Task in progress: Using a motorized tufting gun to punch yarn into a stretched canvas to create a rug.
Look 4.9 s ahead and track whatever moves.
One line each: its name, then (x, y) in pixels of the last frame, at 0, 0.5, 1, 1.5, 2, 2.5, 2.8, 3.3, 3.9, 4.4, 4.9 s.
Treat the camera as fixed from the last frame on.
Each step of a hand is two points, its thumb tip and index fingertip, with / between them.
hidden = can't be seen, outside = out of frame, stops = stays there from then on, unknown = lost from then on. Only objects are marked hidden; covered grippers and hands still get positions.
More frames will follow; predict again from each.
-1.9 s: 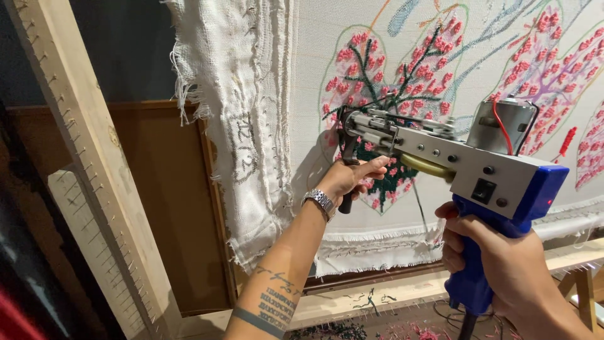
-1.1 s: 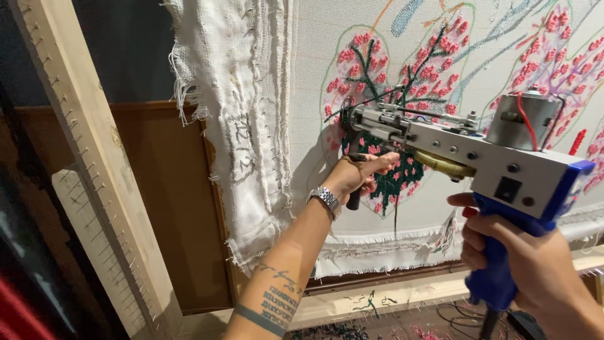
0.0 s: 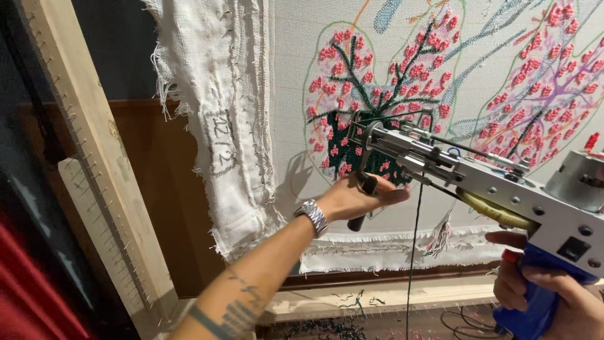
tufting gun with blue handle: (519, 203) (536, 206) (508, 212) (465, 228) (464, 222) (470, 226) (465, 226) (463, 219) (498, 210) (509, 170) (505, 165)
left hand: (403, 198)/(398, 199) (318, 139)/(332, 105) (361, 216)/(351, 201) (369, 237)/(371, 219) (377, 242)/(381, 245) (379, 246)/(378, 252) (374, 235)/(381, 238) (364, 228)/(379, 237) (366, 202)/(380, 207) (370, 166)/(386, 181) (371, 161)/(386, 173)
right hand: (535, 276)/(502, 246) (552, 289)/(510, 246) (524, 283)/(479, 240) (495, 289)/(454, 259) (501, 286)/(457, 254) (505, 289)/(462, 256) (504, 292)/(463, 261) (496, 272)/(486, 265) (509, 265)/(493, 257) (515, 228)/(496, 228) (505, 223)/(488, 220)

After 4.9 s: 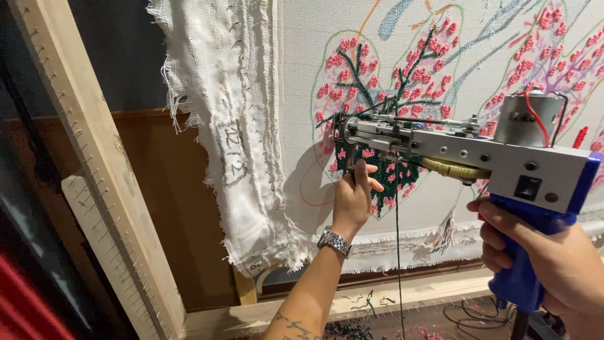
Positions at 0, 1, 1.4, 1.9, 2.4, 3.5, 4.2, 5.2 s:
tufting gun with blue handle: (486, 159) (444, 156) (441, 156) (456, 149) (507, 146) (461, 143) (452, 145) (460, 145)
left hand: (362, 162)/(377, 173) (349, 150)/(366, 162) (347, 147)/(365, 159) (352, 145)/(372, 155) (400, 173)/(409, 176) (393, 161)/(394, 169) (388, 153)/(390, 153) (389, 158)/(391, 154)
right hand: (490, 212)/(475, 211) (428, 206)/(427, 207) (423, 203)/(431, 206) (447, 199)/(437, 193) (515, 204)/(494, 195) (454, 195)/(446, 190) (439, 195)/(439, 196) (455, 195)/(454, 192)

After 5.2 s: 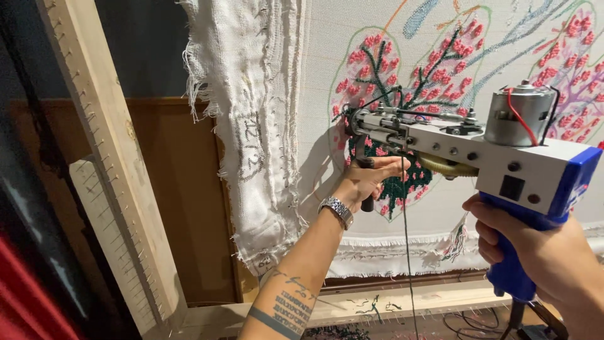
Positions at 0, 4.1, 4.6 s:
tufting gun with blue handle: (481, 158) (554, 170) (523, 153)
left hand: (404, 166)/(405, 162) (433, 173)/(442, 184) (418, 161)/(426, 172)

